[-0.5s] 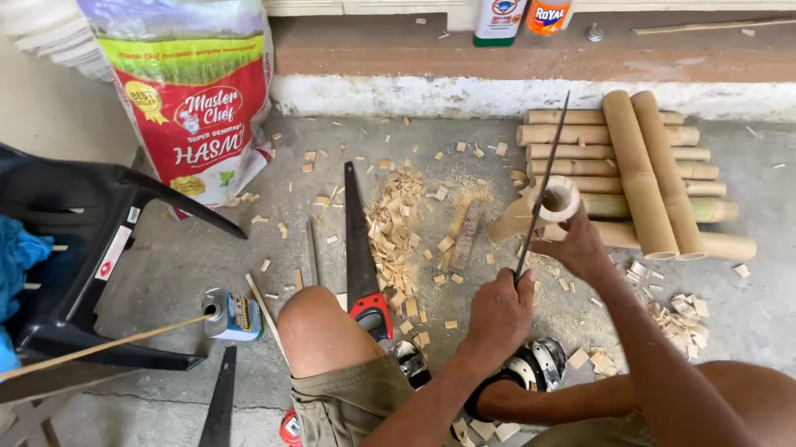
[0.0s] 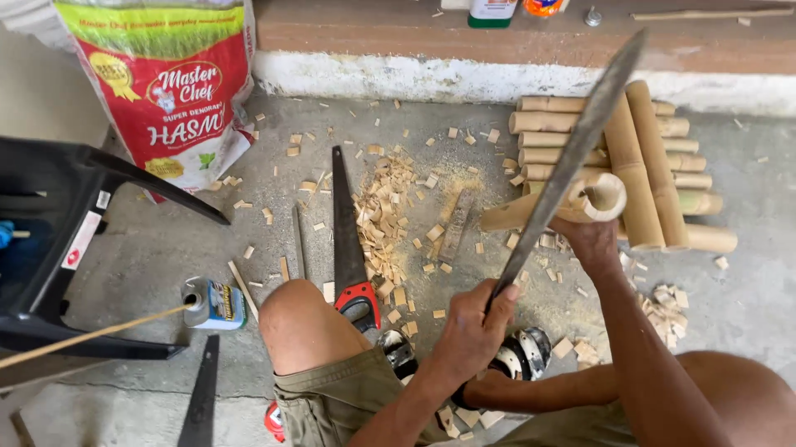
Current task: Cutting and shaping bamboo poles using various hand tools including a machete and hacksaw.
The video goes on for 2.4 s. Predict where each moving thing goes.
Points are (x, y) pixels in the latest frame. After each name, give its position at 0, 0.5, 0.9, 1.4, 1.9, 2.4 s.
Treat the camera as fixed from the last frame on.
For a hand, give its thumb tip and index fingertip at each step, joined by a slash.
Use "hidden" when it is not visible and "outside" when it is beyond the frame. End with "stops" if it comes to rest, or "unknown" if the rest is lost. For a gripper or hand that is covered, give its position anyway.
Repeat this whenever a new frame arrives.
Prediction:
long steel machete: (542, 214) (531, 246) (538, 251) (529, 246) (535, 261) (540, 264)
left hand: (516, 295)/(515, 317) (511, 298)/(517, 327) (514, 306)/(512, 335) (511, 301)/(512, 327) (514, 309)/(510, 339) (519, 312)/(518, 341)
right hand: (541, 225)/(563, 200) (554, 225)/(567, 207) (563, 227)/(577, 209) (556, 221)/(575, 204) (552, 222)/(567, 208) (553, 226)/(570, 210)

